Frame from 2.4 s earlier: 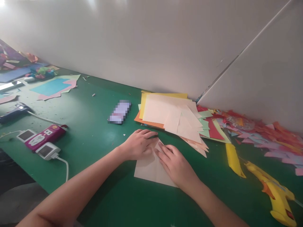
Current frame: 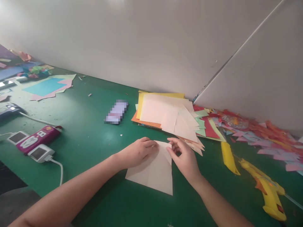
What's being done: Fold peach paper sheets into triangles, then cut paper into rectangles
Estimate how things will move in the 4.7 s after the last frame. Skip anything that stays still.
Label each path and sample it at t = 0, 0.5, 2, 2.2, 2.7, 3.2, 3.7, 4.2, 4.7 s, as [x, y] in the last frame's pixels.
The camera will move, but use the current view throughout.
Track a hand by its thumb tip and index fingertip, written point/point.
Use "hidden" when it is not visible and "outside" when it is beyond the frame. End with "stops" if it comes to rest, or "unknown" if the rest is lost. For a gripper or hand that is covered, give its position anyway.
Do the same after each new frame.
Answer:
right hand: [169, 146]/[167, 141] [167, 151]/[163, 152] [169, 155]/[163, 156] [169, 154]/[163, 156] [168, 155]/[163, 156] [167, 151]/[156, 146] [167, 150]/[154, 142] [180, 153]/[168, 156] [167, 152]/[170, 152]

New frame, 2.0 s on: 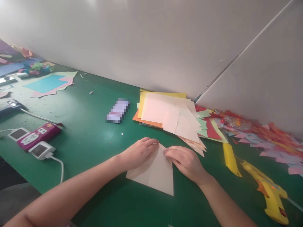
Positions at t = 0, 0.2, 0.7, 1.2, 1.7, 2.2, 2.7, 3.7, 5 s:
left hand: [154, 150]/[160, 147] [154, 150]/[160, 148] [152, 151]/[161, 148] [151, 153]/[162, 150] [151, 152]/[162, 150] [152, 154]/[163, 152] [150, 155]/[164, 155] [152, 153]/[159, 151] [142, 140]/[141, 141]
right hand: [170, 155]/[164, 156] [171, 154]/[164, 156] [169, 155]/[165, 156] [168, 151]/[157, 145] [169, 150]/[155, 142] [182, 153]/[169, 156] [169, 152]/[172, 152] [170, 160]/[169, 168] [163, 153]/[154, 142]

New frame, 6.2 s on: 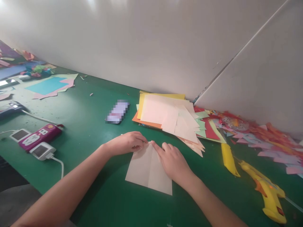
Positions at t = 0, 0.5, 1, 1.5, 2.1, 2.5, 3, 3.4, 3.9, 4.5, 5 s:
left hand: [141, 145]/[144, 151] [140, 146]/[148, 148] [141, 145]/[148, 151] [141, 147]/[148, 151] [140, 146]/[140, 152] [139, 147]/[139, 153] [139, 148]/[142, 153] [140, 148]/[147, 152] [132, 147]/[139, 150] [144, 147]/[145, 149] [148, 152]/[150, 155]

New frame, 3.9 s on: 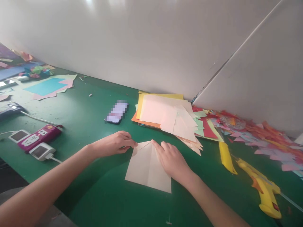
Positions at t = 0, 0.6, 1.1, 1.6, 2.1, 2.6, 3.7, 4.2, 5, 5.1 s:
peach paper sheet: [149, 167] [149, 167] [149, 168] [149, 168] [149, 168] [150, 168] [149, 168] [156, 158] [150, 151] [150, 151]
left hand: [131, 147]/[138, 149] [143, 147]/[144, 148] [147, 151]/[149, 154] [150, 146]/[154, 146] [150, 148]/[153, 145] [149, 146]/[154, 142] [148, 147]/[156, 145] [150, 155]/[147, 145] [147, 184]/[148, 182] [148, 179]/[150, 179]
right hand: [162, 153]/[153, 141] [161, 152]/[153, 140] [160, 151]/[150, 142] [163, 152]/[156, 145] [162, 152]/[155, 145] [163, 152]/[156, 146] [162, 152]/[154, 144] [165, 148]/[160, 144] [153, 156]/[157, 152] [154, 155]/[160, 149]

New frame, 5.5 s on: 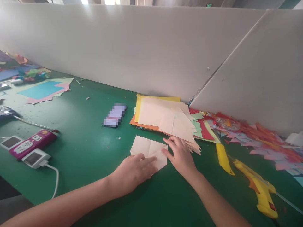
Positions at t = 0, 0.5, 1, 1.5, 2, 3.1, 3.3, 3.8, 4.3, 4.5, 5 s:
left hand: [149, 174]/[157, 171] [155, 160]/[162, 157] [156, 160]/[149, 140] [156, 160]/[149, 140] [156, 160]/[149, 140] [156, 160]/[150, 140] [157, 159]/[151, 140] [157, 159]/[152, 141] [157, 159]/[152, 142] [158, 160]/[153, 143] [157, 162]/[153, 143]
right hand: [163, 148]/[164, 141] [162, 146]/[161, 141] [157, 150]/[150, 142] [153, 151]/[146, 150] [155, 155]/[147, 148] [154, 155]/[146, 148] [155, 155]/[146, 147] [155, 156]/[146, 148] [155, 156]/[146, 150] [155, 156]/[147, 149] [162, 150]/[155, 147]

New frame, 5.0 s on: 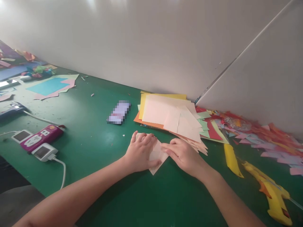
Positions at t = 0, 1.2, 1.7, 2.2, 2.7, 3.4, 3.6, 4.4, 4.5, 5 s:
left hand: [162, 160]/[158, 141] [124, 115]/[124, 110] [132, 124]/[126, 131] [141, 139]/[142, 139] [151, 146]/[151, 149] [153, 150]/[153, 152] stops
right hand: [167, 149]/[160, 145] [160, 156]/[151, 145] [158, 159]/[151, 145] [157, 159]/[151, 149] [157, 160]/[153, 150] [157, 161]/[153, 149] [157, 161]/[152, 148] [158, 161]/[151, 150] stops

